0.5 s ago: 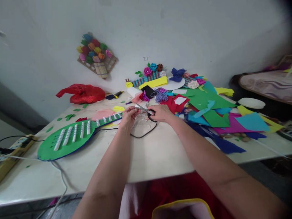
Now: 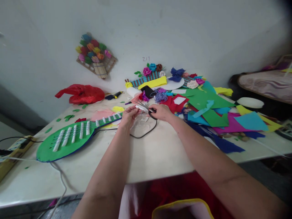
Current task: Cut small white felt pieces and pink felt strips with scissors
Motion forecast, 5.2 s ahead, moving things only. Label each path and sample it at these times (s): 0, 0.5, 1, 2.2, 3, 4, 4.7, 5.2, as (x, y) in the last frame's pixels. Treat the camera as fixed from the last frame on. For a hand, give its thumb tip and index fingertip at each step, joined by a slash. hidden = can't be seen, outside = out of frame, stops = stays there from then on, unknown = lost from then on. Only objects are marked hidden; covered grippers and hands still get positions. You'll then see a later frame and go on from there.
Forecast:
black-handled scissors: (147, 108) (147, 108) (146, 110) (146, 110) (145, 110) (148, 103) stops
left hand: (138, 109)/(136, 107) (137, 108)/(135, 107) (137, 108)/(134, 107) (137, 109)/(134, 108) (137, 108)/(134, 107) (141, 107)/(141, 108) stops
right hand: (147, 115)/(149, 110) (147, 115)/(148, 111) (147, 118)/(148, 111) (148, 117)/(147, 111) (147, 115)/(147, 112) (143, 110)/(146, 105) stops

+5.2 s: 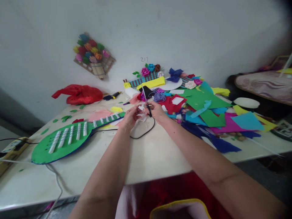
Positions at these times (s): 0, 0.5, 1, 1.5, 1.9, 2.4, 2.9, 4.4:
black-handled scissors: (147, 102) (151, 100) (150, 101) (150, 101) (149, 102) (149, 101) (149, 101) (144, 111)
small white felt piece: (141, 108) (141, 111) (144, 113) (146, 113) (144, 112) (143, 111) (143, 108) (137, 108)
left hand: (139, 107)/(141, 107) (140, 108)/(139, 111) (144, 113)/(143, 114) (144, 112)/(143, 113) (142, 110)/(142, 111) (142, 110)/(142, 111) (141, 107)/(142, 110) (135, 107)/(134, 108)
right hand: (142, 110)/(145, 105) (145, 106)/(148, 104) (146, 109)/(147, 102) (146, 110)/(147, 103) (145, 110)/(147, 104) (144, 109)/(147, 103) (144, 109)/(147, 103) (144, 119)/(145, 111)

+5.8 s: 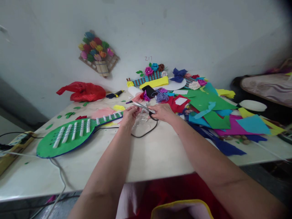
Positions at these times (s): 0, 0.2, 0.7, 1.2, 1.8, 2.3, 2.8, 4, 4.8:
black-handled scissors: (147, 109) (147, 109) (147, 109) (147, 109) (147, 109) (147, 109) (147, 109) (147, 108) (151, 102)
left hand: (138, 107)/(136, 108) (138, 107)/(136, 108) (138, 107)/(137, 107) (140, 108)/(138, 108) (140, 107)/(138, 108) (141, 108)/(140, 108) (141, 108)/(139, 108) (141, 108)/(140, 108) (144, 109)/(143, 109)
right hand: (149, 116)/(148, 108) (149, 115)/(149, 109) (149, 115)/(149, 109) (148, 116)/(149, 110) (148, 116)/(149, 111) (148, 116)/(149, 111) (147, 116)/(149, 111) (147, 114)/(149, 111) (145, 107)/(147, 106)

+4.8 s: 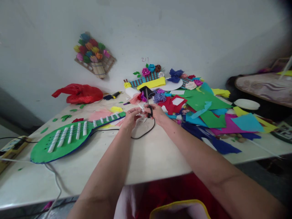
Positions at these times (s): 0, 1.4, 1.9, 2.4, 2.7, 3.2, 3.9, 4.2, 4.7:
black-handled scissors: (148, 103) (148, 105) (149, 103) (148, 103) (148, 103) (145, 108) stops
small white felt piece: (142, 109) (143, 110) (143, 110) (142, 110) (141, 108) (138, 109) stops
left hand: (141, 110)/(141, 110) (140, 107)/(141, 111) (142, 109)/(141, 111) (141, 110)/(141, 111) (139, 109)/(139, 109) (135, 107)/(135, 108) stops
right hand: (143, 108)/(144, 107) (143, 108)/(144, 107) (143, 108)/(145, 106) (143, 108)/(145, 106) (143, 108)/(144, 106) (145, 117)/(147, 111) stops

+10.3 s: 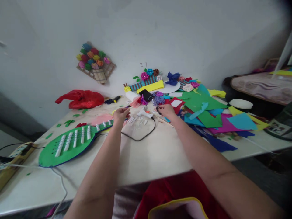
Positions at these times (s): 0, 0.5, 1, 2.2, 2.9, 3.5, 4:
black-handled scissors: (157, 108) (157, 109) (148, 107) (153, 106) (163, 102) (166, 101) hidden
left hand: (131, 108)/(129, 110) (131, 116)/(130, 117) (132, 111)/(131, 114) (131, 110)/(130, 110) (160, 118)/(161, 111) (156, 119)/(156, 120) (135, 109)/(133, 115)
right hand: (155, 109)/(157, 110) (157, 111)/(158, 109) (151, 111)/(150, 105) (155, 110)/(154, 103) (162, 104)/(164, 102) (164, 102)/(167, 101) (160, 101)/(161, 102)

